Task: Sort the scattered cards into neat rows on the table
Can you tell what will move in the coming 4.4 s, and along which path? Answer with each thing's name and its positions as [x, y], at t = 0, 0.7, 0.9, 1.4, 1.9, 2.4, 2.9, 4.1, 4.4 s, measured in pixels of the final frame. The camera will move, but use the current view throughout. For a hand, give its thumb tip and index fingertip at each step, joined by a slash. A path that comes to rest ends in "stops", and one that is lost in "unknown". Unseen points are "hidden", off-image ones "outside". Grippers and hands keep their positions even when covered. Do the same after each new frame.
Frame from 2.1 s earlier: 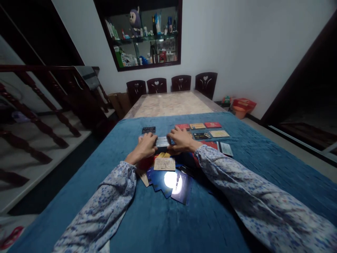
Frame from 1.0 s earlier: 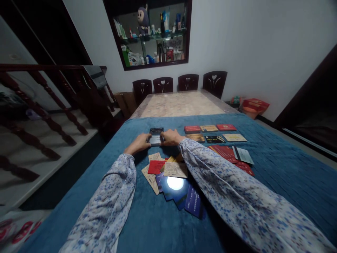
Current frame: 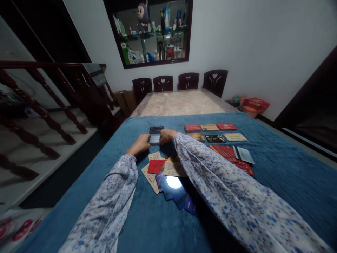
silver-gray card: [244, 155] [244, 155] [244, 155] [244, 155] [244, 155] [243, 153] [242, 151] [244, 150] [245, 147]
left hand: [148, 145]/[152, 141] [147, 145]/[152, 140] [147, 145]/[152, 138] [150, 137]/[152, 135] [169, 138]/[171, 142] [189, 146]/[192, 147] [223, 153]/[222, 154] [238, 157]/[233, 155] [232, 148]/[231, 151]
right hand: [161, 147]/[160, 139] [162, 147]/[160, 139] [162, 148]/[160, 139] [170, 135]/[167, 135] [190, 136]/[188, 139] [222, 140]/[216, 142] [245, 150]/[229, 142] [241, 148]/[233, 146] [242, 146]/[237, 145]

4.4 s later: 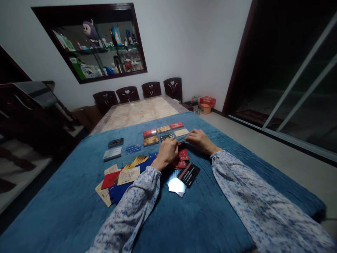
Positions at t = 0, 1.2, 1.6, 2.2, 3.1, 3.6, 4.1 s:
silver-gray card: [182, 142] [178, 141] [178, 139] [179, 140] [172, 144] stops
left hand: [177, 145]/[179, 147] [169, 143]/[174, 143] [171, 143]/[174, 144] [173, 142]/[177, 140] [163, 148]/[169, 141] [165, 150]/[167, 140] [166, 152]/[167, 144]
right hand: [186, 141]/[184, 141] [185, 141]/[183, 142] [184, 138]/[181, 137] [181, 137]/[178, 137] [179, 145]/[173, 139] [179, 148]/[173, 138] [178, 149]/[173, 138]

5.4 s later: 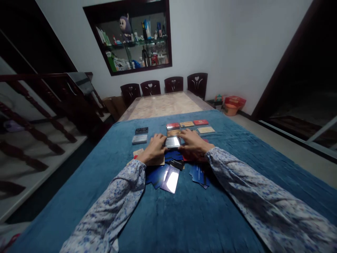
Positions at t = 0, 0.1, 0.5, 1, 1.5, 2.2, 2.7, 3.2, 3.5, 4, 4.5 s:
silver-gray card: [173, 142] [168, 142] [151, 140] [140, 138] stops
left hand: [166, 149]/[168, 142] [161, 148]/[164, 141] [147, 146]/[149, 138] [137, 145]/[140, 137] [134, 144]/[139, 140] [134, 144]/[138, 140] [134, 144]/[138, 138] [135, 141]/[140, 135] [140, 138]/[146, 134] [160, 137]/[163, 139] [177, 141]/[183, 140]
right hand: [179, 149]/[177, 139] [174, 148]/[173, 139] [159, 146]/[160, 140] [148, 144]/[149, 139] [147, 144]/[146, 138] [145, 144]/[143, 139] [145, 142]/[143, 140] [150, 139]/[148, 134] [160, 135]/[158, 133] [177, 135]/[176, 137] [194, 141]/[194, 141]

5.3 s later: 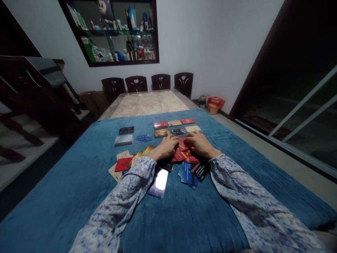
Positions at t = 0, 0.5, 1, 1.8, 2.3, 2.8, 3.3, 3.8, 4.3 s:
left hand: [172, 148]/[179, 147] [178, 148]/[179, 148] [178, 148]/[180, 148] [173, 144]/[179, 144] [173, 142]/[180, 139] [171, 144]/[179, 135] [171, 141]/[178, 134] [172, 140]/[179, 133] [173, 143]/[177, 133]
right hand: [186, 143]/[184, 144] [182, 148]/[186, 145] [182, 150]/[189, 150] [189, 141]/[188, 143] [190, 138]/[185, 136] [189, 142]/[184, 135] [188, 141]/[182, 134] [187, 142]/[182, 132] [183, 141]/[180, 133]

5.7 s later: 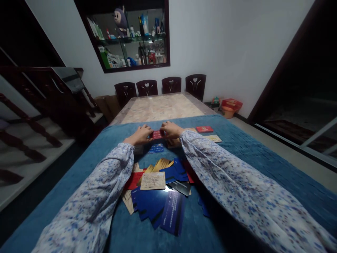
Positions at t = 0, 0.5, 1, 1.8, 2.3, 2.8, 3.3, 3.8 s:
left hand: [152, 139]/[152, 137] [150, 140]/[151, 139] [149, 140]/[151, 141] [149, 139]/[151, 139] [154, 137]/[157, 135] [168, 143]/[173, 140] [182, 153]/[189, 149] [192, 160]/[201, 160]
right hand: [163, 138]/[162, 135] [161, 139]/[161, 137] [161, 139]/[160, 138] [161, 137]/[161, 134] [169, 129]/[168, 131] [183, 134]/[183, 137] [200, 147]/[200, 149] [207, 155]/[205, 155]

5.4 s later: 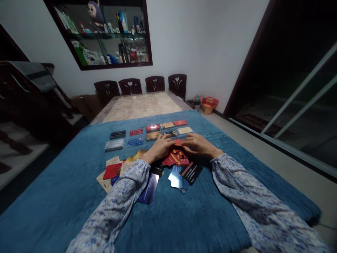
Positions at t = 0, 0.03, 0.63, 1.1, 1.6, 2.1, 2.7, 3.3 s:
left hand: [170, 147]/[176, 145] [169, 147]/[176, 145] [168, 145]/[175, 142] [167, 144]/[174, 139] [168, 146]/[174, 137] [170, 146]/[175, 137] [171, 148]/[173, 137] [165, 147]/[167, 139]
right hand: [182, 145]/[181, 147] [182, 145]/[181, 147] [184, 140]/[181, 140] [185, 141]/[179, 138] [183, 143]/[178, 136] [184, 145]/[179, 135] [184, 145]/[180, 135] [178, 146]/[174, 137]

